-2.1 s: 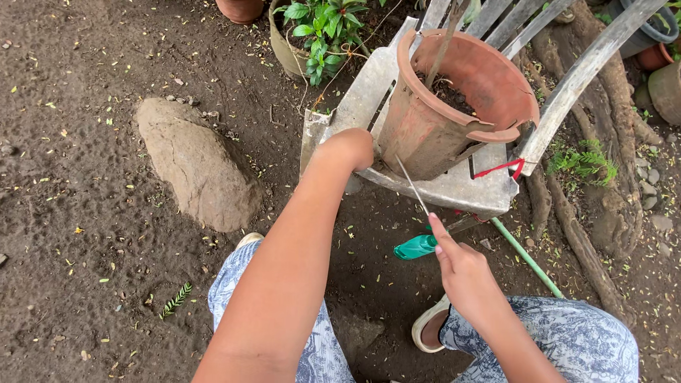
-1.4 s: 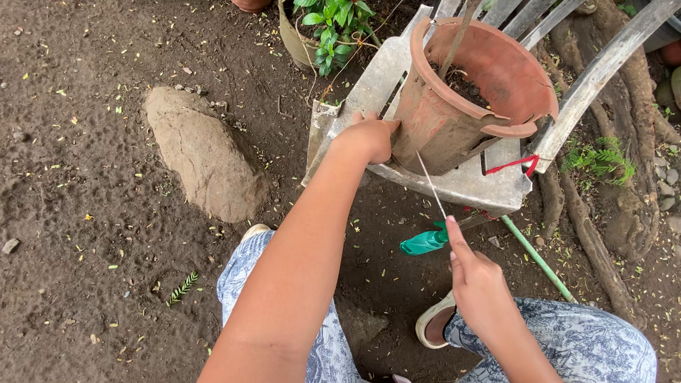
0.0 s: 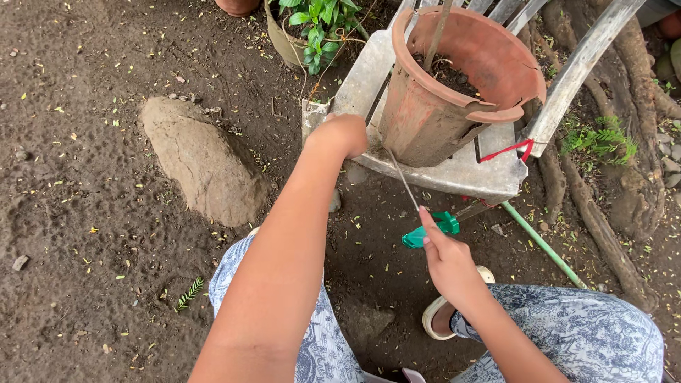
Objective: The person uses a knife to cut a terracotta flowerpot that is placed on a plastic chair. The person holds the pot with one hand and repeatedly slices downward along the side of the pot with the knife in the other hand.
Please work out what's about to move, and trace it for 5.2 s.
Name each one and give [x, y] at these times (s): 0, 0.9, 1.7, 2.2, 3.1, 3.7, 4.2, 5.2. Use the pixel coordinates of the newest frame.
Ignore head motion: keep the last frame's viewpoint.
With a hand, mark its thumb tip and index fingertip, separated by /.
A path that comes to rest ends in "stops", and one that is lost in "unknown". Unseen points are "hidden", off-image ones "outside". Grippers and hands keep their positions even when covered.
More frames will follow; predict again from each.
black-handled kitchen knife: [426, 220] [392, 212] [439, 226] [428, 237] [433, 221] [450, 228] [493, 190] [568, 170]
left hand: [347, 146]/[352, 140] [345, 144]/[349, 139] [355, 145]/[358, 141] [356, 152]/[360, 151] [354, 150]/[358, 150] [412, 92]/[420, 56] [436, 78]/[421, 72] [452, 54]/[441, 57]
right hand: [425, 239]/[422, 205] [387, 213]/[379, 187] [432, 261]/[435, 213] [423, 264]/[424, 223] [426, 254]/[429, 210] [450, 245]/[460, 237] [501, 216]/[485, 172] [534, 168]/[546, 154]

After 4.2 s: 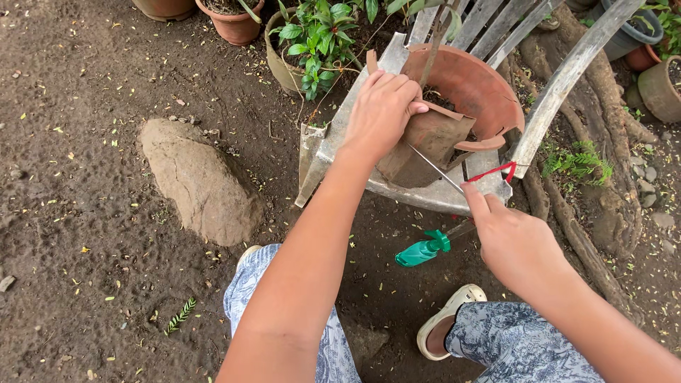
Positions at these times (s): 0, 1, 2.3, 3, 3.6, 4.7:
black-handled kitchen knife: [484, 207] [552, 189] [548, 189] [529, 174] [540, 179] [540, 182]
cracked terracotta flowerpot with plant: [443, 117] [450, 127] [434, 131] [426, 125] stops
left hand: [428, 105]/[413, 99] [441, 83]/[432, 86] [456, 61]/[443, 70] [455, 62]/[445, 59] [454, 66]/[449, 63] [447, 62]/[452, 51]
right hand: [492, 232]/[476, 191] [521, 187]/[531, 174] [533, 186]/[524, 171] [498, 173]/[504, 155] [523, 182]/[488, 149] [527, 188]/[489, 148]

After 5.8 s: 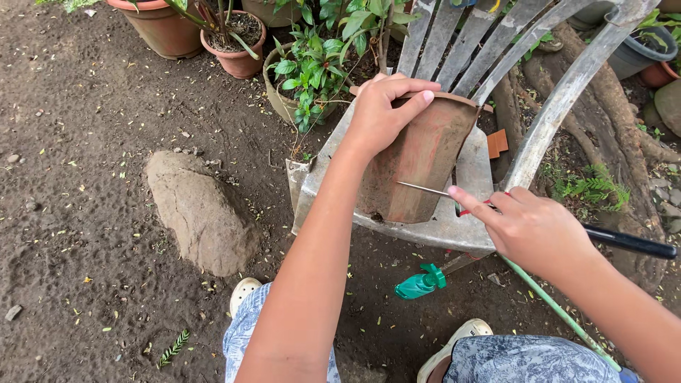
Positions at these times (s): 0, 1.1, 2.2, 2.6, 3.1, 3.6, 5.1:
black-handled kitchen knife: [527, 216] [520, 237] [522, 253] [533, 243] [530, 243] [531, 221] [534, 235]
right hand: [490, 217]/[451, 184] [481, 242]/[447, 204] [485, 254]/[450, 215] [492, 252]/[460, 209] [486, 247]/[454, 210] [487, 220]/[459, 186] [494, 239]/[463, 200]

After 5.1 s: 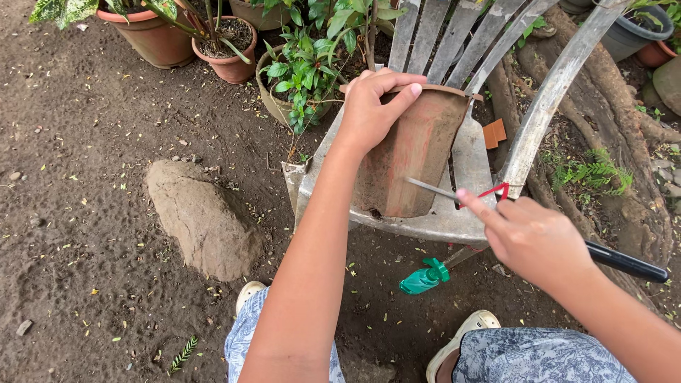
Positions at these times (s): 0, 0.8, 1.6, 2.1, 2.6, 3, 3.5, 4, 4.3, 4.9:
black-handled kitchen knife: [528, 224] [529, 241] [512, 235] [512, 193] [525, 191] [526, 200] [533, 211] [536, 200] [540, 200] [544, 207]
right hand: [488, 230]/[455, 193] [495, 246]/[462, 205] [476, 233]/[471, 211] [470, 189]/[493, 189] [470, 179]/[466, 151] [479, 191]/[457, 172] [483, 200]/[458, 184] [484, 192]/[460, 174] [485, 189]/[460, 173] [488, 198]/[461, 180]

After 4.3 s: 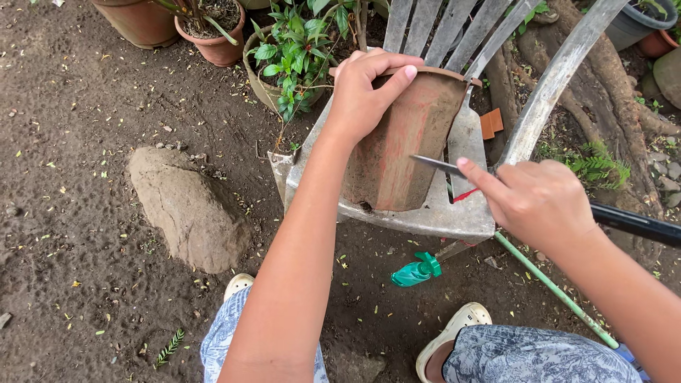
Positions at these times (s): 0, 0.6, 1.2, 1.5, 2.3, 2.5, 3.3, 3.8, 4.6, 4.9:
black-handled kitchen knife: [547, 199] [551, 207] [552, 218] [546, 222] [537, 234] [539, 232] [535, 240] [541, 242] [486, 199] [488, 204]
right hand: [487, 186]/[461, 168] [490, 195]/[462, 176] [489, 202]/[460, 183] [486, 212]/[457, 192] [482, 225]/[453, 203] [482, 223]/[455, 200] [475, 226]/[451, 204] [480, 231]/[452, 207] [493, 167]/[480, 176] [465, 165]/[466, 143]

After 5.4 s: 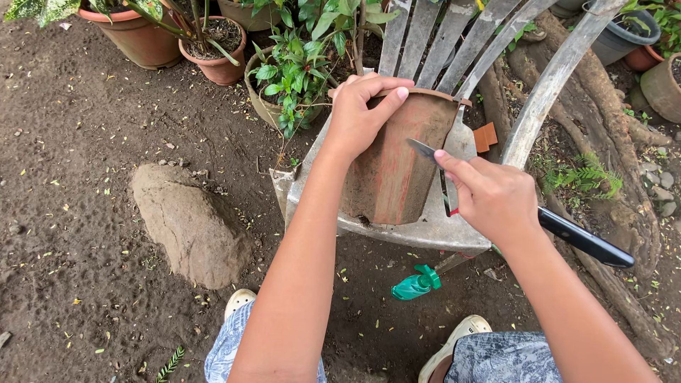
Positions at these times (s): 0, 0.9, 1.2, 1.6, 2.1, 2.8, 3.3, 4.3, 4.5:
black-handled kitchen knife: [509, 197] [526, 209] [529, 206] [523, 205] [529, 202] [515, 211] [520, 206] [523, 195] [525, 187]
right hand: [451, 171]/[440, 155] [463, 167]/[446, 150] [461, 166]/[446, 150] [464, 168]/[446, 148] [465, 165]/[449, 147] [455, 175]/[436, 161] [456, 179]/[436, 164] [464, 188]/[429, 171] [465, 178]/[430, 161]

